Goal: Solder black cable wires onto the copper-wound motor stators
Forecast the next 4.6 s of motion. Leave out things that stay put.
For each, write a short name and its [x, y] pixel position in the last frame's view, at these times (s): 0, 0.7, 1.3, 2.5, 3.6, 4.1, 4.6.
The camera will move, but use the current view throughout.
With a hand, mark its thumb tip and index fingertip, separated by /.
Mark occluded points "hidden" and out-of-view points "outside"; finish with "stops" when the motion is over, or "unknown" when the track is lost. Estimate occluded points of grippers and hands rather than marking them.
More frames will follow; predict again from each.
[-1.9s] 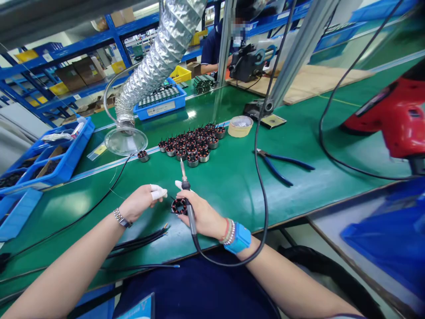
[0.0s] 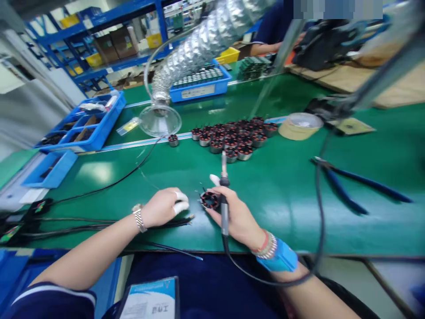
soldering iron: [224, 204] [211, 190] [198, 200] [186, 204] [195, 184] [193, 183] [191, 188]
copper-wound motor stator: [211, 200] [192, 193] [175, 190] [170, 193] stops
black cable: [100, 221] [91, 212] [99, 209] [97, 209] [82, 202] [87, 206] [90, 209]
left hand: [193, 209]/[192, 213] [176, 187]/[180, 189] [174, 188]/[180, 188] [166, 181]/[173, 182] [159, 181]/[169, 167] [163, 186]/[170, 191] [165, 195]/[168, 201]
right hand: [212, 209]/[213, 192] [199, 200]/[202, 182] [189, 199]/[183, 189] [179, 203]/[175, 193] [177, 185]/[182, 172] [169, 191]/[182, 172] [167, 194]/[179, 176]

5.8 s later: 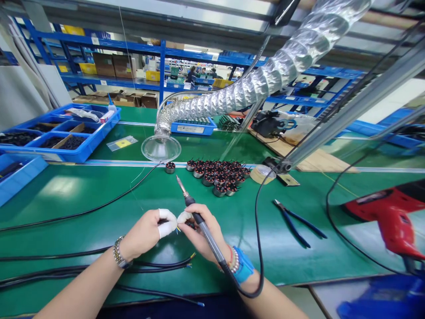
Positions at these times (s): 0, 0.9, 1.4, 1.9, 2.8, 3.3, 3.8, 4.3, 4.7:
soldering iron: [203, 226] [207, 229] [239, 213] [234, 213] [233, 212] [234, 211] [238, 211] [219, 215] [199, 215]
black cable: [90, 253] [88, 247] [105, 223] [109, 222] [110, 222] [110, 221] [110, 221] [110, 222] [100, 234]
left hand: [179, 224]/[176, 231] [174, 212]/[172, 216] [175, 212]/[177, 216] [177, 213]/[178, 217] [176, 213]/[178, 217] [177, 214]/[178, 217] [179, 213]/[178, 217] [178, 214]/[178, 217] [181, 216]/[179, 220]
right hand: [182, 226]/[186, 212] [193, 234]/[190, 216] [221, 208]/[214, 203] [217, 209]/[212, 209] [214, 209]/[209, 209] [216, 209]/[211, 209] [223, 206]/[216, 204] [202, 210]/[202, 202] [187, 214]/[183, 203]

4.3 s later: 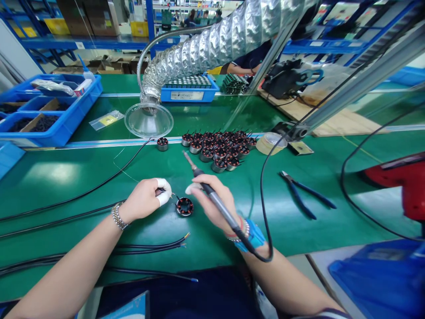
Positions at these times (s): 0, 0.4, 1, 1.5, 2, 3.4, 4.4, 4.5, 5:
soldering iron: [212, 196] [189, 197] [189, 204] [191, 201] [193, 205] [236, 206] [234, 207] [235, 207] [241, 206]
black cable: [86, 213] [76, 226] [75, 229] [75, 229] [74, 231] [85, 224] stops
right hand: [193, 190]/[192, 182] [177, 196]/[170, 184] [178, 200]/[171, 188] [176, 198]/[173, 188] [178, 204]/[175, 192] [213, 201]/[205, 199] [211, 203]/[203, 200] [211, 203]/[203, 201] [220, 200]/[212, 193]

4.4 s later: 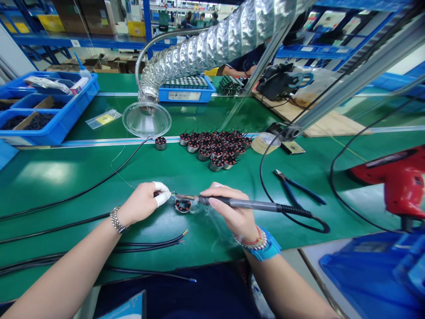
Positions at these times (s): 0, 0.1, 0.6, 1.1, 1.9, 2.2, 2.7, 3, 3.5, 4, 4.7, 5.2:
soldering iron: [232, 203] [233, 203] [239, 201] [214, 200] [191, 203] [189, 203] [188, 203] [190, 203] [188, 206] [194, 213] [206, 201] [230, 211]
black cable: [83, 222] [83, 221] [83, 221] [84, 221] [80, 223] [75, 232] [76, 231] [74, 232] [68, 239] [69, 238] [72, 236] [74, 235]
right hand: [209, 199]/[202, 197] [209, 200]/[202, 197] [218, 197]/[211, 190] [196, 192]/[192, 186] [180, 201]/[174, 186] [176, 203]/[172, 187] [177, 200]/[172, 187] [176, 198]/[173, 189] [176, 199]/[172, 192] [181, 209]/[177, 202] [185, 198]/[186, 184] [207, 205]/[198, 203]

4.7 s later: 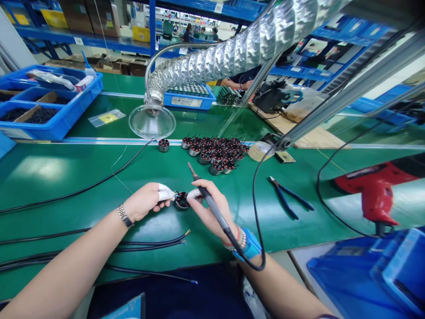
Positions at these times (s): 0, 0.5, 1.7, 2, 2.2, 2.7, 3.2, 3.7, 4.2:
soldering iron: [211, 202] [235, 211] [235, 209] [238, 210] [239, 210] [286, 201] [286, 163] [243, 191] [192, 207]
black cable: [78, 231] [80, 231] [85, 226] [86, 226] [86, 225] [86, 227] [85, 229] [75, 230] [81, 227]
left hand: [176, 196]/[172, 203] [176, 196]/[171, 203] [178, 196]/[172, 203] [178, 195]/[172, 203] [178, 195]/[172, 203] [177, 195]/[170, 204] [177, 194]/[168, 204] [161, 176]/[161, 177] [172, 198]/[170, 195]
right hand: [190, 199]/[191, 185] [213, 205]/[205, 203] [212, 203]/[204, 202] [216, 203]/[207, 201] [217, 204]/[208, 202] [266, 192]/[259, 188] [275, 155]/[274, 151] [224, 182]/[223, 176] [183, 207]/[179, 201]

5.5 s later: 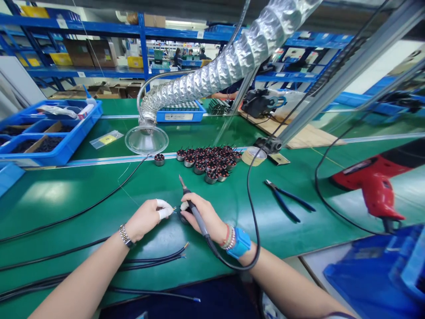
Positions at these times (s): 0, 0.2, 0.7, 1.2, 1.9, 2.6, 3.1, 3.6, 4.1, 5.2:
soldering iron: [195, 212] [193, 207] [187, 213] [184, 217] [185, 213] [193, 204] [187, 207] [191, 203] [195, 226] [192, 222]
right hand: [185, 212]/[182, 203] [182, 209]/[180, 200] [183, 211]/[176, 211] [179, 212]/[171, 212] [180, 213]/[174, 201] [178, 207]/[177, 198] [177, 208]/[171, 204] [179, 208]/[174, 198] [189, 222]/[183, 218] [183, 216]/[179, 214]

